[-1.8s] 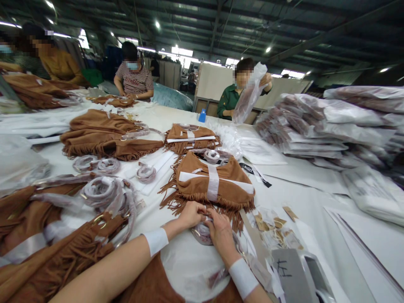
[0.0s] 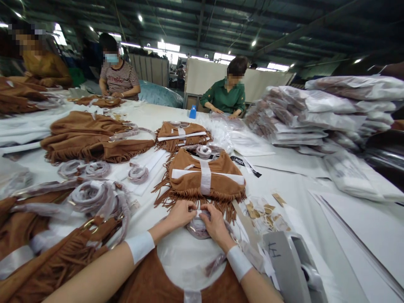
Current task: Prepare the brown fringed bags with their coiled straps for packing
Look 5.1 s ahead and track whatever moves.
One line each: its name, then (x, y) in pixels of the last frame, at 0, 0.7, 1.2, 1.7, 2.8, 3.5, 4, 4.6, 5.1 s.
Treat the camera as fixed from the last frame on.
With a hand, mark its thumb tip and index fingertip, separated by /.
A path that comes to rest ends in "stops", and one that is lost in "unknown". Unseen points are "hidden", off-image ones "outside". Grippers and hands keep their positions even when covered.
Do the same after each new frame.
small piece of clear tape: hidden hidden hidden outside hidden (200, 212) hidden hidden hidden
left hand: (196, 210)/(197, 213) (195, 210)/(191, 206) (195, 218)/(194, 214) (195, 218)/(193, 214) (195, 216)/(195, 211) (195, 215)/(196, 211) (195, 214)/(202, 214) stops
right hand: (202, 214)/(201, 209) (204, 218)/(203, 207) outside outside unknown

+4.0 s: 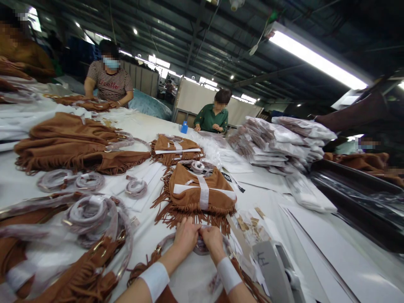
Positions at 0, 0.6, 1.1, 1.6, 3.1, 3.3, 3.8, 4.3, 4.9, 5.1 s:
coiled strap in plastic wrap: (200, 243) (201, 242) (201, 243) (199, 241) (199, 240) (200, 242) (201, 245) (200, 238) (198, 231) (199, 232)
left hand: (197, 229)/(201, 229) (196, 231)/(201, 228) (196, 231)/(201, 228) (195, 228)/(198, 229) (200, 238)/(201, 223) (208, 230)/(195, 232) (202, 241)/(204, 229) (201, 228)/(207, 222) (200, 227)/(204, 220) (204, 232)/(207, 217)
right hand: (202, 229)/(202, 237) (202, 233)/(201, 238) (201, 233)/(201, 239) (204, 226)/(200, 225) (212, 233)/(211, 215) (234, 236)/(231, 225) (229, 269)/(224, 257) (233, 272)/(227, 256) (229, 268)/(226, 253) (230, 267)/(227, 254)

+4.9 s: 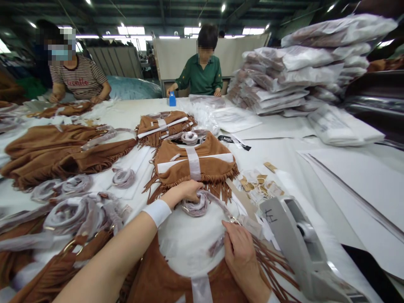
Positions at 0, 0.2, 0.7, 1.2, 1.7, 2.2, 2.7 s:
left hand: (196, 199)/(202, 191) (200, 204)/(204, 188) (206, 218)/(204, 192) (203, 215)/(203, 193) (170, 221)/(169, 198) outside outside
right hand: (227, 234)/(223, 221) (228, 234)/(223, 221) (230, 238)/(220, 227) (225, 241)/(218, 231) (278, 264)/(269, 243) unknown

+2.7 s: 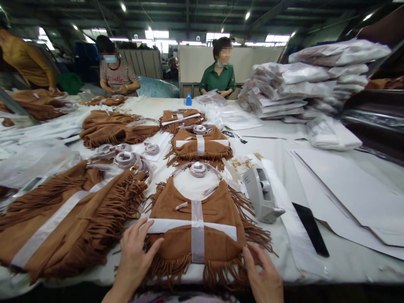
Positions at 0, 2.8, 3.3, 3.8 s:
brown fringed suede bag: (197, 226) (201, 242) (206, 204) (210, 157)
coiled strap in plastic wrap: (198, 169) (201, 159) (204, 122) (211, 85)
left hand: (159, 237)/(152, 221) (197, 161)/(193, 161) (201, 126)/(196, 127) (209, 87)/(205, 86)

